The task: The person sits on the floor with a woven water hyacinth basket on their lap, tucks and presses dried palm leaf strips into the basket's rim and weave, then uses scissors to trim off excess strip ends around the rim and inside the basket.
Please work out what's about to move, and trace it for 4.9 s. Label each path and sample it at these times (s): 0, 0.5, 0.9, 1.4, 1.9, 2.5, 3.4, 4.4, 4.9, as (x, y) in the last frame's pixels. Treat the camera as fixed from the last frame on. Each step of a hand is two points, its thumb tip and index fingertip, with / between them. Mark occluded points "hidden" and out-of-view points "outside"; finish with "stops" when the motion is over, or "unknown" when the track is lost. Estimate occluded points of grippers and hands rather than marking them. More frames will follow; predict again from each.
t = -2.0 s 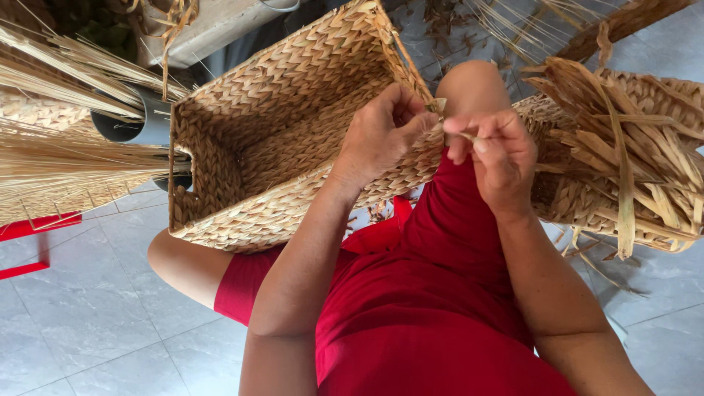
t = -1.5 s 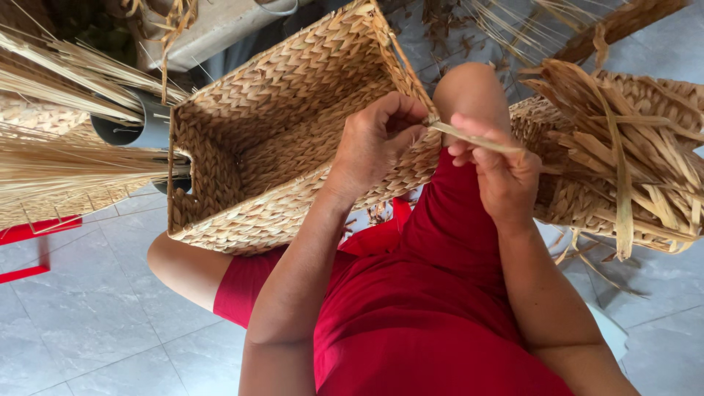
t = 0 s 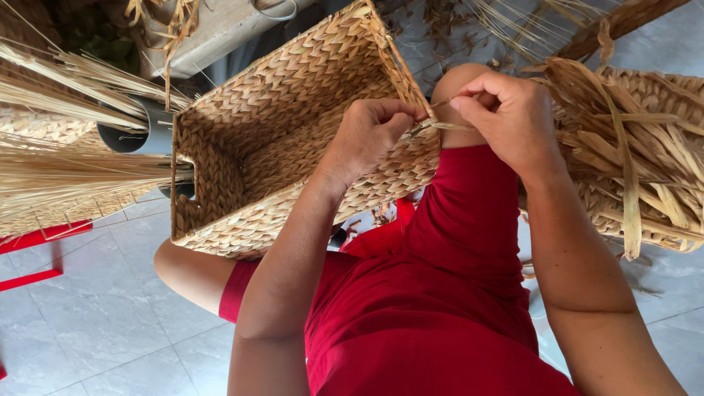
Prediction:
dried leaf strip: (449, 119) (446, 119) (447, 121) (446, 123) (436, 122) (435, 122) (415, 117) (406, 115) (388, 128)
left hand: (406, 120)/(420, 118) (413, 115)/(417, 113) (416, 114)/(419, 111) (418, 114)/(420, 113) (420, 113)/(422, 112) (421, 114)/(419, 115) (387, 117)/(380, 125) (393, 111)/(396, 102) (353, 138)/(361, 139)
right hand: (458, 99)/(461, 95) (461, 106)/(456, 102) (465, 108)/(456, 101) (457, 109)/(451, 104) (439, 103)/(440, 97) (439, 111)/(439, 103) (445, 111)/(438, 99) (439, 118)/(441, 115) (443, 100)/(442, 98)

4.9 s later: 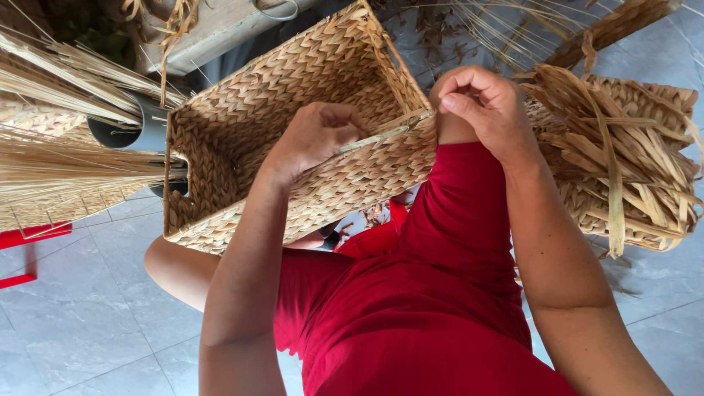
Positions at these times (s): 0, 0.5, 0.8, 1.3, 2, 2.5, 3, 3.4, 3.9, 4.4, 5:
dried leaf strip: (391, 124) (374, 122) (350, 97) (377, 61) (416, 103) (405, 114) (410, 119) (415, 150) (421, 164) (414, 156) (386, 146)
left hand: (356, 134)/(364, 135) (343, 131)/(343, 126) (327, 111)/(324, 101) (385, 146)/(381, 128) (405, 135)/(396, 122) (401, 141)/(396, 123) (399, 141)/(399, 121) (395, 141)/(388, 113) (394, 137)/(394, 112) (411, 170)/(420, 154) (369, 153)/(358, 119)
right hand: (445, 98)/(444, 96) (404, 100)/(400, 96) (377, 106)/(368, 94) (385, 76)/(381, 68) (414, 92)/(407, 94) (404, 111)/(398, 108) (409, 133)/(421, 127) (430, 179)/(436, 175) (433, 144)/(424, 135) (420, 137)/(413, 126) (415, 145)/(417, 138)

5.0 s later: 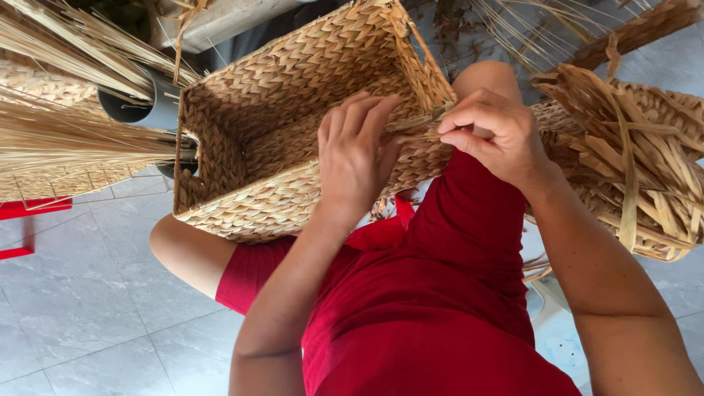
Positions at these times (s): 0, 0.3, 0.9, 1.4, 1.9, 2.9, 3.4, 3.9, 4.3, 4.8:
dried leaf strip: (416, 134) (425, 120) (419, 118) (411, 116) (409, 117) (416, 102) (413, 102) (386, 107) (375, 116) (381, 121)
left hand: (398, 140)/(390, 103) (409, 115)/(398, 110) (411, 117)/(411, 114) (411, 121)/(413, 110) (418, 135)/(418, 117) (421, 115)/(430, 112) (424, 114)/(430, 110) (363, 115)/(357, 113) (358, 122)/(354, 111) (309, 95)/(294, 76)
right hand: (444, 135)/(448, 128) (449, 132)/(459, 126) (451, 134)/(461, 136) (450, 136)/(459, 137) (446, 136)/(430, 129) (434, 121)/(445, 120) (434, 121)/(443, 122) (441, 98)/(441, 98) (401, 113)/(392, 109) (396, 99)/(390, 96)

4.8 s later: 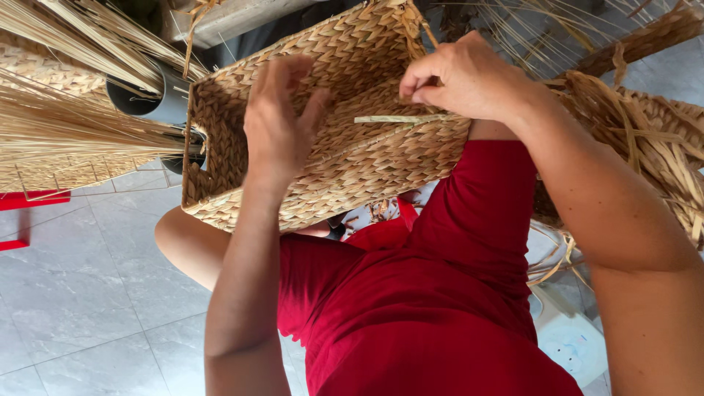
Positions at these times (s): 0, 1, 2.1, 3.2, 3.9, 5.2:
dried leaf strip: (396, 119) (398, 121) (400, 122) (417, 123) (411, 120) (406, 109)
left hand: (328, 90)/(314, 69) (411, 163)/(422, 128) (416, 142)/(409, 147) (400, 141)/(395, 128) (381, 127)/(394, 124) (401, 126)/(409, 125)
right hand: (413, 97)/(406, 93) (428, 111)/(416, 112) (436, 84)/(427, 76) (429, 142)/(437, 139) (413, 136)/(425, 135) (410, 135)/(418, 136)

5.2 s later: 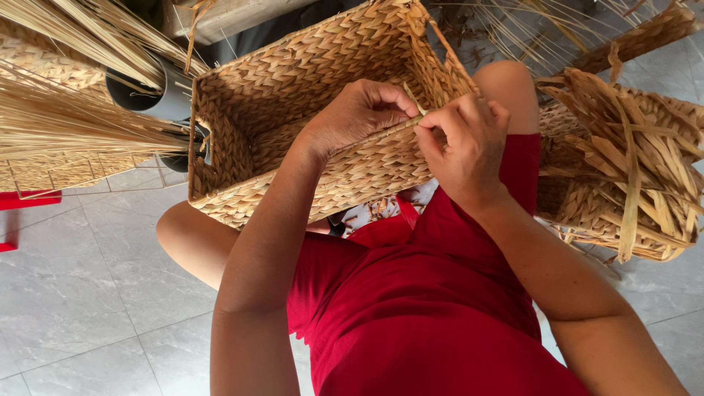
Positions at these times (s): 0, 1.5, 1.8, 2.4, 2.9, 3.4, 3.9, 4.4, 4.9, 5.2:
woven water hyacinth basket: (329, 120) (330, 114) (342, 113) (339, 113) (339, 115) (341, 100) (339, 83) (342, 98) (347, 110) (347, 110)
metal scissors: hidden outside outside outside outside outside outside outside (402, 153) (499, 184)
dried leaf strip: (415, 100) (415, 112) (433, 113) (432, 114) (433, 105) (403, 110) stops
left hand: (410, 118)/(417, 117) (392, 120)/(391, 120) (414, 115)/(399, 71) (441, 129)/(433, 112) (413, 102)/(411, 100) (316, 29)/(311, 16) outside outside (388, 187)/(379, 164) (487, 265)/(536, 258)
right hand: (419, 126)/(428, 126) (489, 111)/(496, 93) (454, 131)/(464, 92) (452, 116)/(462, 95) (479, 106)/(475, 78) (499, 82)/(492, 75) (495, 73)/(486, 68) (502, 73)/(494, 71) (526, 196)/(497, 199) (518, 216)/(487, 175)

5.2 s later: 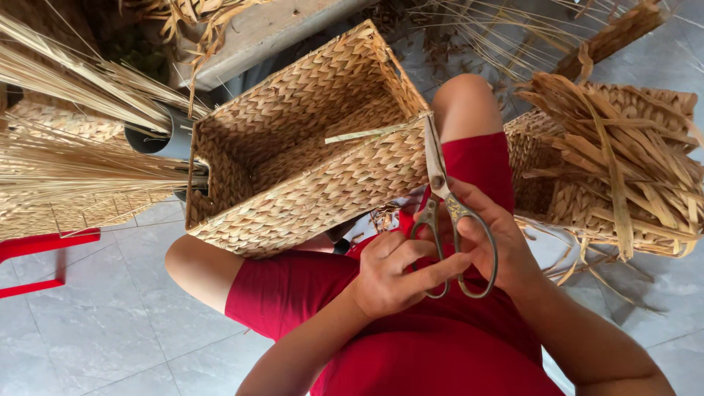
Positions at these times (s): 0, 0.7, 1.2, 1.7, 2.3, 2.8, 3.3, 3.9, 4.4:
woven water hyacinth basket: (308, 143) (308, 143) (304, 144) (301, 142) (302, 143) (276, 157) (297, 195) (290, 190) (288, 192)
metal scissors: (441, 192) (463, 156) (442, 150) (474, 146) (446, 101) (480, 130) (518, 176) (503, 168) (508, 214)
dried leaf strip: (361, 134) (382, 128) (375, 116) (275, 120) hidden hidden hidden hidden hidden
left hand: (440, 268)/(472, 257) (369, 131)/(362, 126) (394, 117)/(390, 109) (263, 120)/(262, 118) (208, 178)/(213, 174) (189, 246)/(179, 221) (223, 301)/(195, 289) (396, 247)/(383, 217) (410, 224)/(400, 218)
right hand: (466, 220)/(442, 184) (467, 207)/(473, 151) (451, 188)/(442, 138) (468, 181)/(477, 123) (442, 120)/(443, 88) (471, 157)/(479, 110) (493, 186)/(516, 150) (489, 183)/(506, 150) (508, 258)/(503, 193)

